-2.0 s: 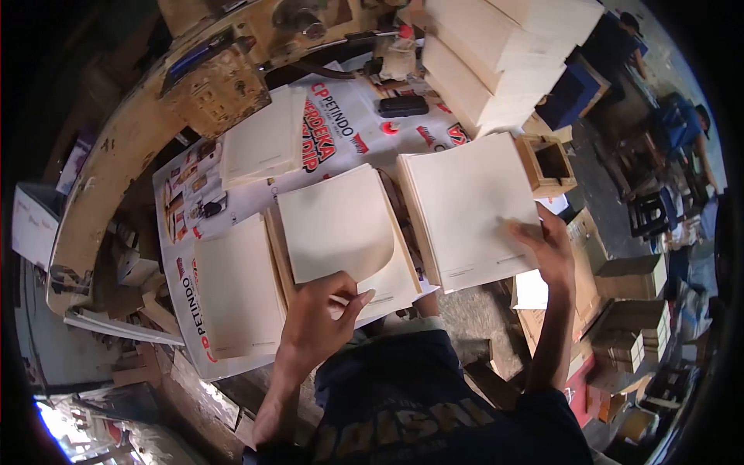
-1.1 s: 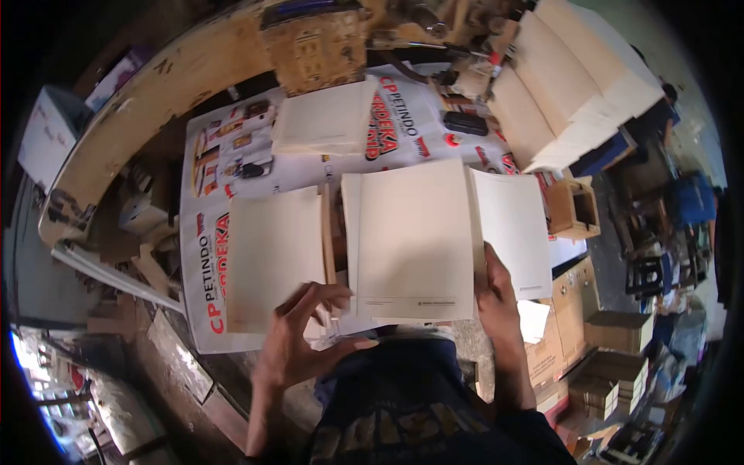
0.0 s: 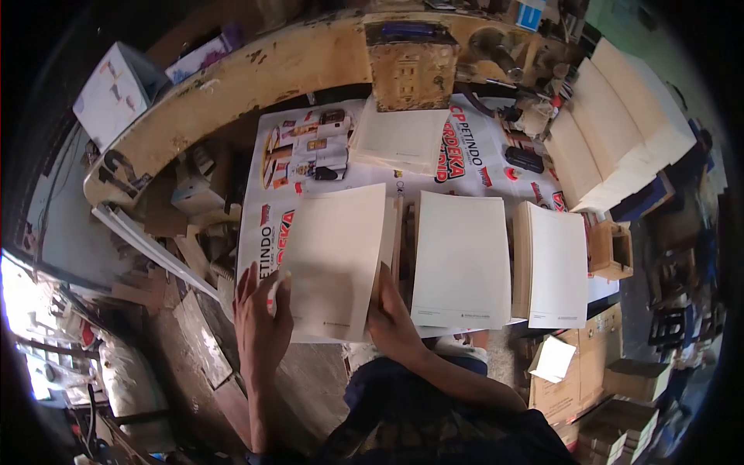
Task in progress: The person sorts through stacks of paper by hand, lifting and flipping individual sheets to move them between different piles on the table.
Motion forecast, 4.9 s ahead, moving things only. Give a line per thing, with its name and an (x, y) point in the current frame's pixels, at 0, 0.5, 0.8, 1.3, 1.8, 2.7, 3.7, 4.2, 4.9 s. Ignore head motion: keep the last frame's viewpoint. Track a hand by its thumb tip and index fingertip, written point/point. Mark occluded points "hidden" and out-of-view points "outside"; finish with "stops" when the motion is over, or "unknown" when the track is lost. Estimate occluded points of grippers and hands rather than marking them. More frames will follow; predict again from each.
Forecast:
cream paper sheet: (332, 260) (389, 142) (399, 131) (405, 134) stops
cream paper sheet: (460, 260) (460, 260) (460, 260) (460, 260) (452, 241) (464, 256) hidden hidden hidden
cream paper sheet: hidden (372, 261) (372, 261) (372, 261) (372, 261) (342, 251) (473, 251) (671, 311) hidden
cream paper sheet: hidden hidden hidden hidden hidden hidden (529, 239) (529, 239) (490, 253)
left hand: (283, 280)/(270, 268) (360, 145)/(347, 133) (378, 134)/(358, 114) (505, 318)/(507, 292) (476, 300)/(465, 299) (330, 302)/(325, 303) (447, 279)/(419, 216) (580, 315)/(582, 298) (493, 319)/(492, 298)
right hand: (362, 292)/(366, 252) (486, 289)/(485, 256) (570, 298)/(579, 284) (585, 298)/(597, 284) (600, 291)/(601, 281) (494, 282)/(496, 261) (540, 282)/(520, 253) (673, 354)/(682, 342) (602, 281)/(596, 269)

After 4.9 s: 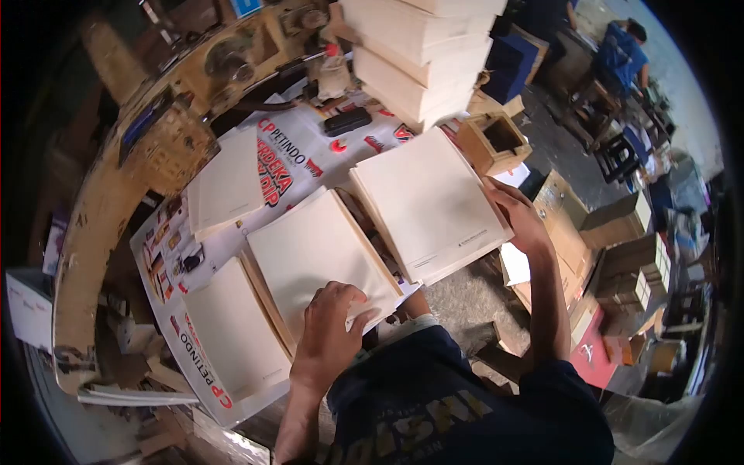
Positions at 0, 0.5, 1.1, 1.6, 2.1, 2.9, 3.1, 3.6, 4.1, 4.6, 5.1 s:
cream paper sheet: (432, 203) (380, 220) hidden hidden hidden hidden hidden hidden hidden hidden hidden
cream paper sheet: (320, 258) (296, 284) (308, 270) hidden hidden hidden hidden hidden hidden hidden hidden
cream paper sheet: (236, 331) (236, 331) (220, 330) (207, 340) (211, 246) (227, 182) stops
cream paper sheet: hidden hidden hidden (322, 263) (322, 263) (322, 263) (322, 263) (300, 256) (339, 264) (310, 251) hidden
cream paper sheet: hidden hidden hidden hidden (230, 331) (230, 331) (230, 331) (230, 331) (230, 331) (206, 340) (208, 339)
left hand: (371, 311)/(354, 295) (283, 376)/(257, 355) (224, 383)/(225, 386) (212, 374)/(202, 364) (183, 275)/(171, 259) (305, 251)/(293, 228) (392, 315)/(370, 287) (319, 303)/(317, 306) (281, 374)/(256, 347) (205, 377)/(212, 378) (186, 377)/(181, 366)
right hand: (483, 189)/(473, 178) (422, 233)/(418, 197) (352, 273)/(350, 238) (249, 348)/(235, 311) (278, 332)/(273, 269) (477, 218)/(484, 194) (481, 217)/(485, 198) (488, 214)/(483, 194) (392, 257)/(392, 243) (328, 286)/(335, 252) (250, 362)/(228, 327)

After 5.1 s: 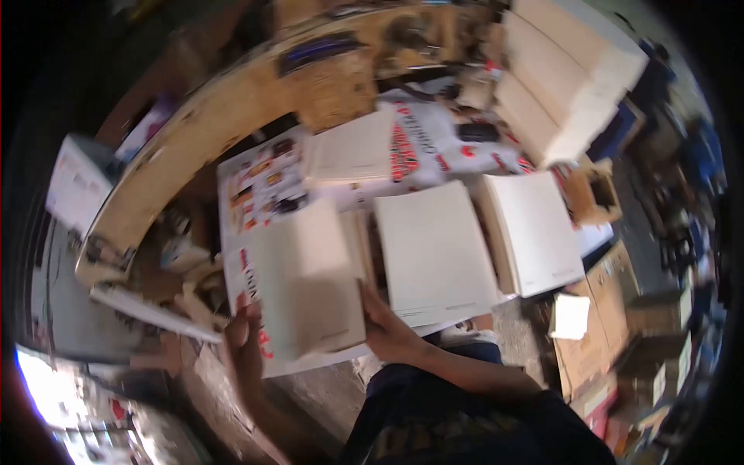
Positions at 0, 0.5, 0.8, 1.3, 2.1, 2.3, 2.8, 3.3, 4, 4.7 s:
cream paper sheet: (305, 279) (471, 243) (649, 242) (568, 231) hidden hidden hidden hidden hidden hidden
cream paper sheet: (535, 232) (535, 232) (535, 232) (511, 230) (541, 219) hidden hidden hidden hidden hidden
cream paper sheet: (435, 253) (435, 253) (435, 253) (435, 253) (410, 236) (434, 242) (441, 250) (402, 242) hidden hidden
cream paper sheet: hidden hidden (322, 277) (322, 277) (322, 277) (322, 277) (319, 270) (288, 277) (310, 290) (346, 157)
left hand: (257, 310)/(251, 298) (439, 247)/(421, 210) (574, 270)/(572, 249) (542, 291)/(529, 267) (426, 290)/(420, 293) (415, 313)/(399, 295) (329, 322)/(322, 323) (252, 326)/(257, 333) (280, 312)/(254, 297) (316, 155)/(307, 147)
right hand: (348, 315)/(340, 273) (523, 276)/(516, 258) (666, 275)/(668, 265) (600, 249)/(598, 233) (569, 229)/(568, 208) (502, 258)/(513, 228) (459, 267)/(466, 240) (423, 263)/(430, 221) (338, 303)/(335, 277) (468, 304)/(461, 280)

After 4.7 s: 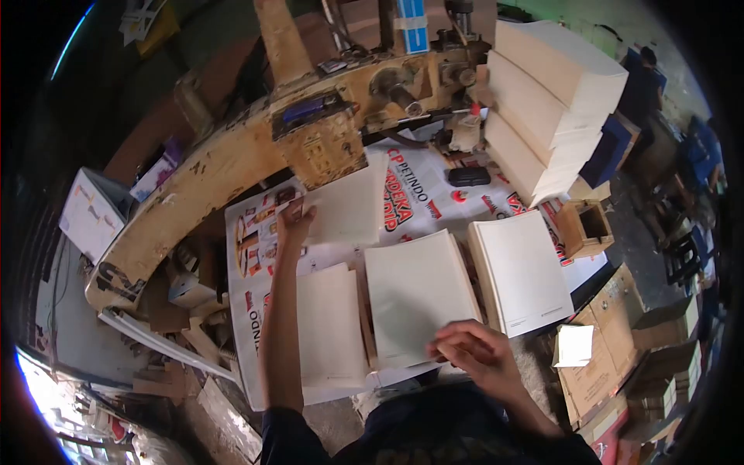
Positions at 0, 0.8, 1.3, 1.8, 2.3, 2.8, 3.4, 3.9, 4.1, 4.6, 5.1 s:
cream paper sheet: (418, 296) (418, 296) (401, 280) (424, 293) (433, 293) (430, 282) hidden hidden hidden hidden hidden
cream paper sheet: (328, 325) (328, 325) (328, 325) (328, 325) (317, 327) (293, 327) (303, 335) (509, 272) (571, 276) (638, 269) hidden
left hand: (315, 207)/(306, 198) (466, 345)/(459, 329) (421, 336)/(418, 336) (374, 380)/(358, 348) (336, 382)/(329, 365) (277, 371)/(282, 372) (275, 364)/(251, 341) (468, 280)/(471, 257) (540, 263)/(545, 258) (565, 301)/(559, 292) (465, 346)/(459, 328)
right hand: (445, 349)/(440, 327) (562, 283)/(568, 268) (572, 279)/(574, 264) (476, 300)/(475, 280) (442, 312)/(455, 290) (442, 306)/(454, 275) (352, 358)/(345, 316) (579, 309)/(572, 279) (610, 305)/(605, 291) (654, 293)/(654, 285) (570, 277)/(561, 268)

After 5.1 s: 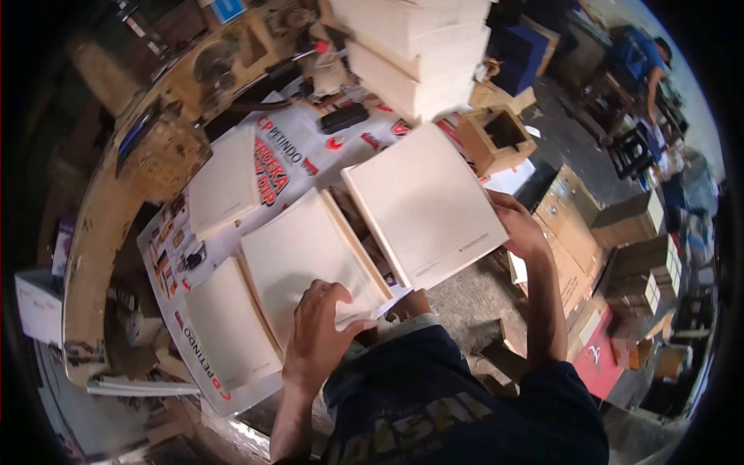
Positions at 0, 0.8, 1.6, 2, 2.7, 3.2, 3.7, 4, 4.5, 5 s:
cream paper sheet: (308, 258) (293, 273) hidden hidden hidden hidden hidden hidden hidden hidden
cream paper sheet: (230, 323) (230, 323) (219, 326) (201, 283) (224, 183) stops
cream paper sheet: hidden (416, 205) (416, 205) (416, 205) (416, 205) (411, 207) (370, 229) hidden hidden hidden
cream paper sheet: hidden hidden (307, 270) (307, 270) (307, 270) (299, 258) (285, 271) (326, 266) (304, 262) hidden
cream paper sheet: hidden hidden hidden (225, 324) (225, 324) (225, 324) (225, 324) (225, 324) (212, 335) (214, 334)
left hand: (360, 314)/(346, 297) (268, 370)/(251, 351) (191, 369)/(200, 364) (169, 312)/(168, 299) (224, 215)/(202, 200) (339, 315)/(329, 302) (286, 341)/(282, 327) (270, 371)/(247, 349) (206, 375)/(210, 374) (195, 370)/(188, 360)
right hand: (480, 201)/(470, 191) (347, 275)/(344, 253) (234, 349)/(226, 324) (240, 335)/(236, 298) (467, 221)/(480, 199) (471, 215)/(472, 201) (420, 247)/(425, 219) (366, 271)/(369, 251) (317, 291)/(322, 251) (244, 360)/(226, 321)

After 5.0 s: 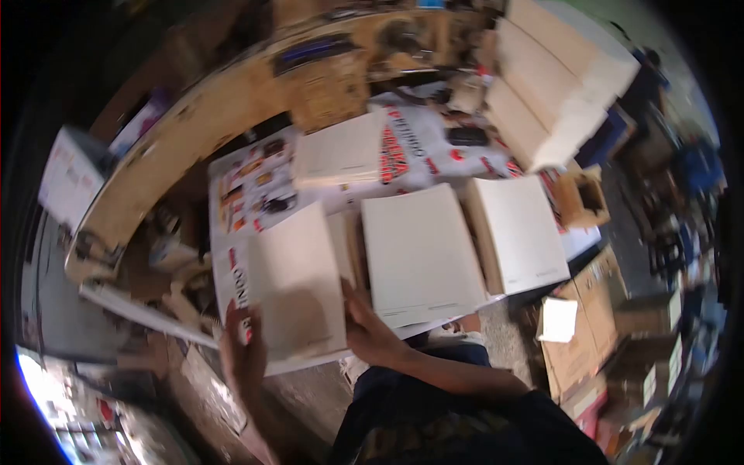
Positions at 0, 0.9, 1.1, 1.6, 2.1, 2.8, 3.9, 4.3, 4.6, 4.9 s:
cream paper sheet: (296, 281) (655, 251) (636, 249) (628, 236) (577, 212) hidden hidden hidden hidden hidden
cream paper sheet: (421, 253) (421, 253) (421, 253) (421, 253) (421, 253) (400, 246) (329, 280) hidden hidden hidden
cream paper sheet: hidden (307, 279) (307, 279) (307, 279) (307, 279) (307, 279) (272, 280) (296, 258) (332, 152) (332, 149)
left hand: (256, 312)/(245, 300) (561, 285)/(554, 237) (558, 290)/(540, 254) (560, 283)/(553, 267) (501, 299)/(500, 276) (403, 289)/(390, 291) (251, 328)/(250, 317) (251, 281)/(243, 263) (301, 150)/(297, 144) (309, 158)/(286, 138)
right hand: (332, 317)/(328, 272) (662, 282)/(662, 271) (652, 271)/(651, 263) (647, 253)/(643, 246) (589, 243)/(582, 232) (548, 244)/(547, 224) (345, 298)/(343, 266) (341, 298)/(337, 260) (487, 289)/(480, 262) (550, 259)/(567, 240)

